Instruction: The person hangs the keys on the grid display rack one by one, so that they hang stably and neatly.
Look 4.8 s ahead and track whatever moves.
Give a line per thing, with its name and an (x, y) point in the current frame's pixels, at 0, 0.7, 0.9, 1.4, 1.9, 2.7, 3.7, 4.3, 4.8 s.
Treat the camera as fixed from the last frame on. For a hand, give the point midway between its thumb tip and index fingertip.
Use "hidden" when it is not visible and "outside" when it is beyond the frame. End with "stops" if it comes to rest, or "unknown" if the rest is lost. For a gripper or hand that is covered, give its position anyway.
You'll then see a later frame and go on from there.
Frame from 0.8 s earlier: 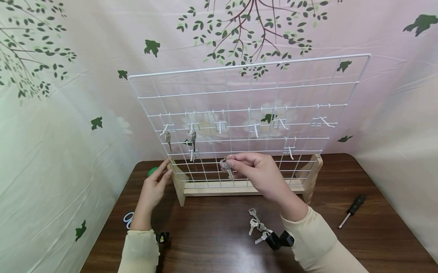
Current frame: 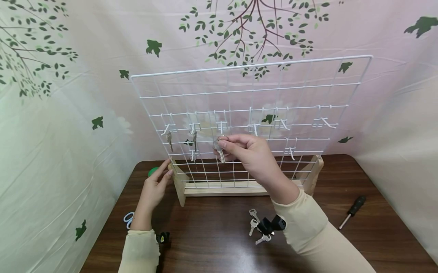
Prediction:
silver key on a ring: (220, 149) (218, 146) (217, 146) (219, 143) (223, 137) stops
right hand: (222, 143) (220, 140) (220, 139) (222, 136) (231, 140) (257, 179) (259, 214) stops

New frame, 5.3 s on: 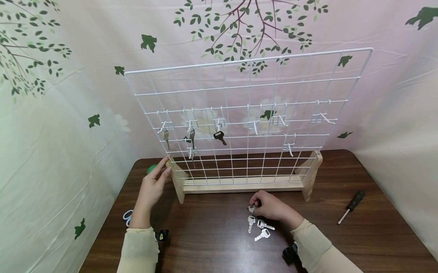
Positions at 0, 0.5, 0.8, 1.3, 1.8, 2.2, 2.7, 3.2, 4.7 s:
silver key on a ring: (252, 210) (253, 211) (253, 213) (253, 213) (253, 214) (252, 214) (247, 213) (243, 210) (243, 196)
right hand: (257, 213) (257, 214) (255, 215) (254, 214) (254, 213) (255, 213) (254, 211) (249, 205) (250, 194)

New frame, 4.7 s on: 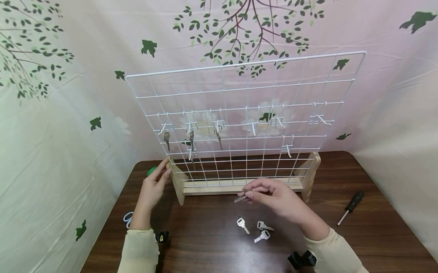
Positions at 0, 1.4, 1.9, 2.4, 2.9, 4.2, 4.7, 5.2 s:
silver key on a ring: (242, 197) (249, 149) (247, 143) (249, 141) (253, 140) stops
right hand: (249, 195) (260, 146) (257, 141) (258, 143) (268, 148) (245, 223) (245, 229) (245, 227)

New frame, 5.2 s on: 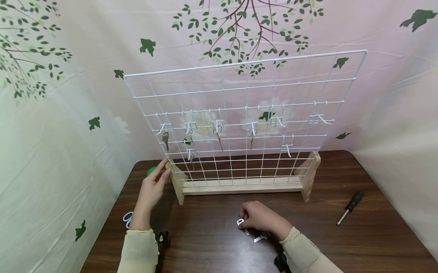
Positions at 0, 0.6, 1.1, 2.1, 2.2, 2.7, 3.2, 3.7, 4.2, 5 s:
silver key on a ring: (242, 224) (244, 224) (244, 223) (241, 202) (242, 201) (248, 196) (260, 178) (272, 161) (280, 144) (276, 138)
right hand: (245, 227) (246, 226) (247, 224) (241, 201) (243, 199) (253, 193) (269, 177) (285, 158) (293, 139) (288, 132)

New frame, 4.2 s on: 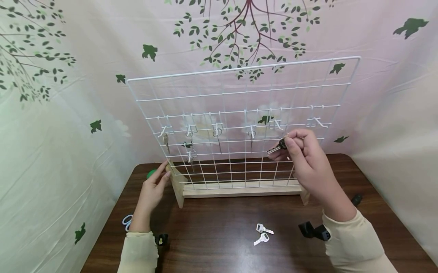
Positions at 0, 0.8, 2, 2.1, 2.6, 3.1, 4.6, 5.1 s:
silver key on a ring: (278, 147) (274, 141) (276, 134) stops
right hand: (291, 142) (286, 135) (288, 159) (283, 168) (264, 201) (266, 222) (262, 231) (263, 229)

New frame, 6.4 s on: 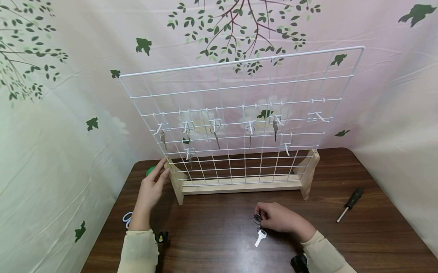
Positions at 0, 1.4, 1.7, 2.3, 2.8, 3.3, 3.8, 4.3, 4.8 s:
silver key on a ring: (259, 218) (257, 207) (254, 209) (254, 212) (259, 209) (271, 192) (286, 172) (291, 168) (289, 164)
right hand: (263, 223) (258, 214) (254, 213) (253, 211) (258, 207) (274, 187) (290, 166) (297, 160) (294, 156)

